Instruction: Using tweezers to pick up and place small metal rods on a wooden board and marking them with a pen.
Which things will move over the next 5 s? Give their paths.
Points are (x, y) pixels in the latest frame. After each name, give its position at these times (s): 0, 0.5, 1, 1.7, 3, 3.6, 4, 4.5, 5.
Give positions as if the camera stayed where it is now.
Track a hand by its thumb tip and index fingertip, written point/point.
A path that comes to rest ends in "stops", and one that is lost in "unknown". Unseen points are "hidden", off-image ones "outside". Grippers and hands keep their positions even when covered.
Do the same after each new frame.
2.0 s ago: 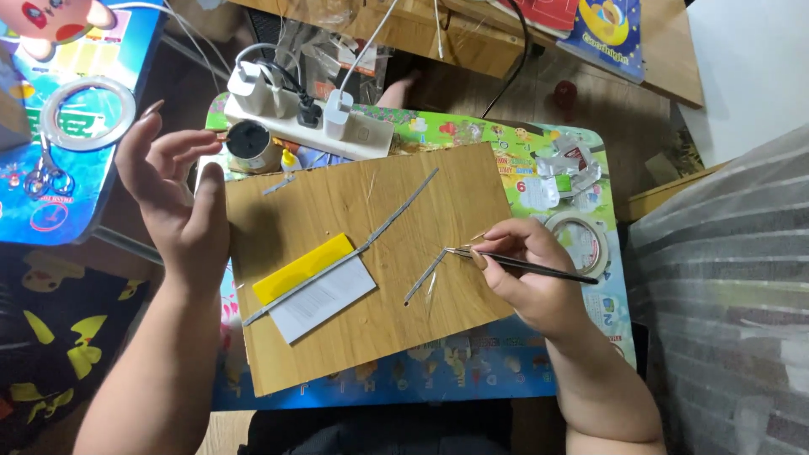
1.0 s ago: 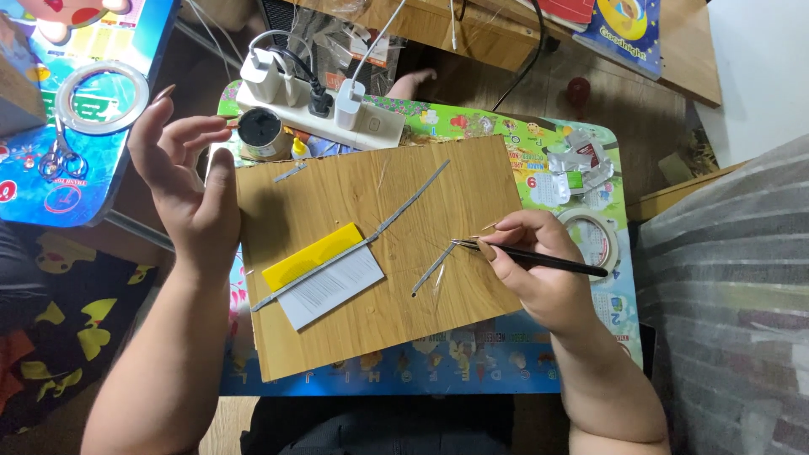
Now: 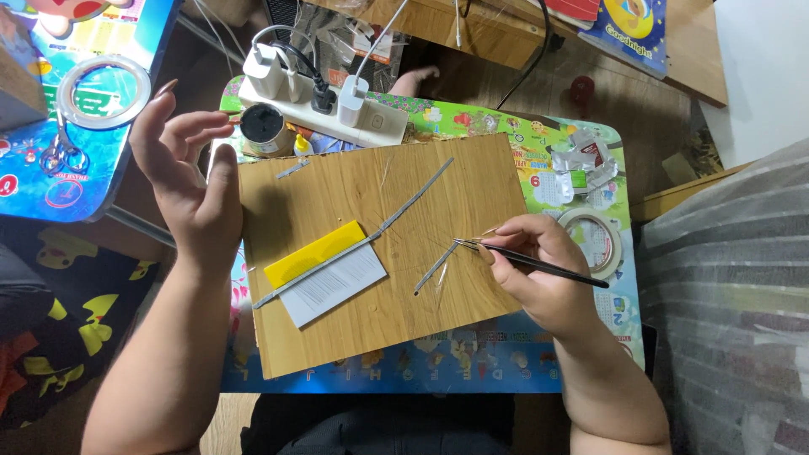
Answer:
black tweezers: (535, 263) (535, 264) (541, 257) (481, 322) (487, 318) (496, 254) (477, 255) (479, 255) (537, 263)
right hand: (490, 258)/(498, 233) (488, 258)/(498, 234) (497, 251)/(509, 234) (442, 324)/(448, 310) (447, 323)/(452, 306) (453, 247)/(465, 230) (437, 244)/(444, 229) (441, 248)/(449, 220) (498, 259)/(510, 233)

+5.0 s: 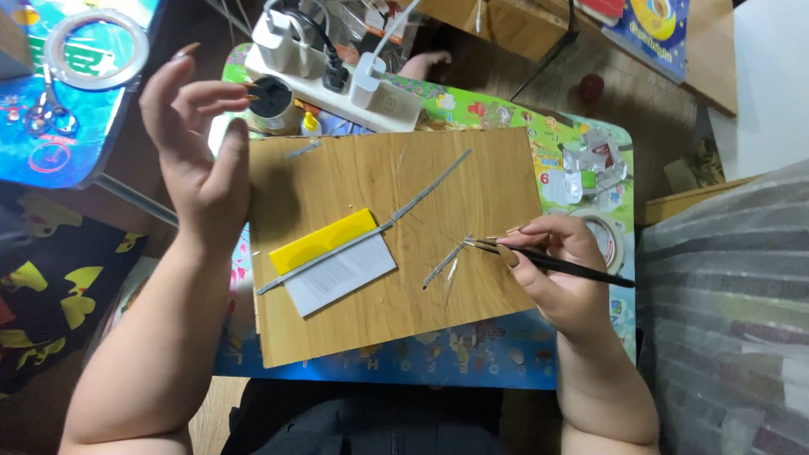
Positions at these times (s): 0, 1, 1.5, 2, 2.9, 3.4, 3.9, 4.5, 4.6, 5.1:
black tweezers: (550, 263) (542, 266) (538, 270) (537, 272) (495, 327) (483, 324) (491, 323) (523, 229) (509, 229) (533, 246)
right hand: (510, 256)/(524, 230) (500, 264)/(516, 237) (498, 274)/(513, 240) (495, 276)/(512, 242) (455, 322)/(457, 310) (441, 321)/(440, 310) (450, 321)/(453, 310) (479, 221)/(492, 205) (465, 218)/(478, 202) (485, 236)/(503, 207)

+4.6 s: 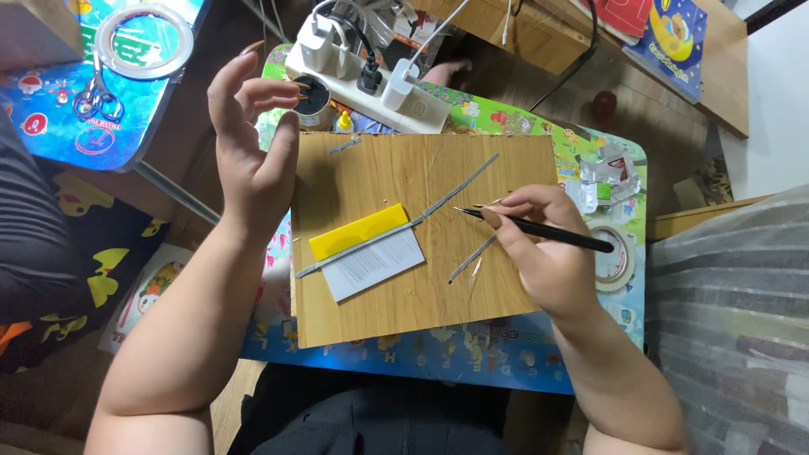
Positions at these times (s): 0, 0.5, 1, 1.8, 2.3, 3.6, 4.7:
black tweezers: (535, 229) (558, 245) (566, 276) (570, 269) (566, 269) (515, 312) (554, 300)
right hand: (493, 217)/(507, 202) (512, 235)/(530, 208) (521, 269)/(542, 239) (528, 259)/(549, 243) (524, 261)/(547, 238) (473, 311)/(482, 295) (512, 304)/(523, 287)

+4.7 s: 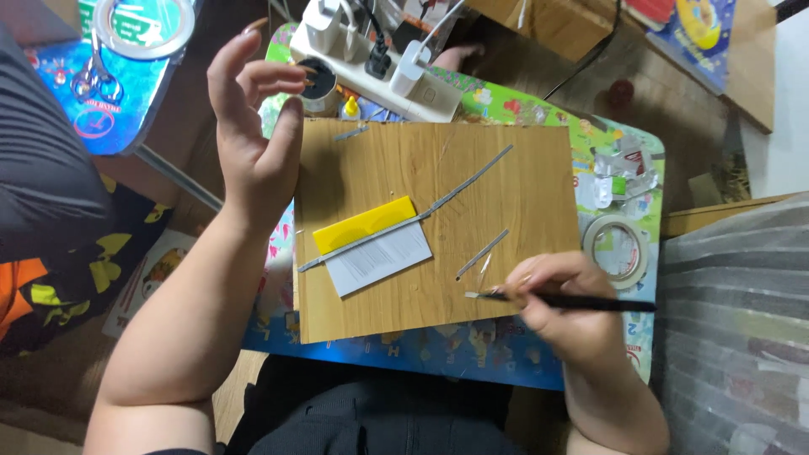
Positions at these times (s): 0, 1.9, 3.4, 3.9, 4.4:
black tweezers: (565, 301) (555, 424) hidden hidden hidden
left hand: (295, 105)/(256, 43) (288, 91)/(246, 28) (316, 63)/(314, 57) (303, 40)/(302, 39) (352, 64)/(351, 64)
right hand: (521, 303)/(533, 286) outside/(518, 440) unknown

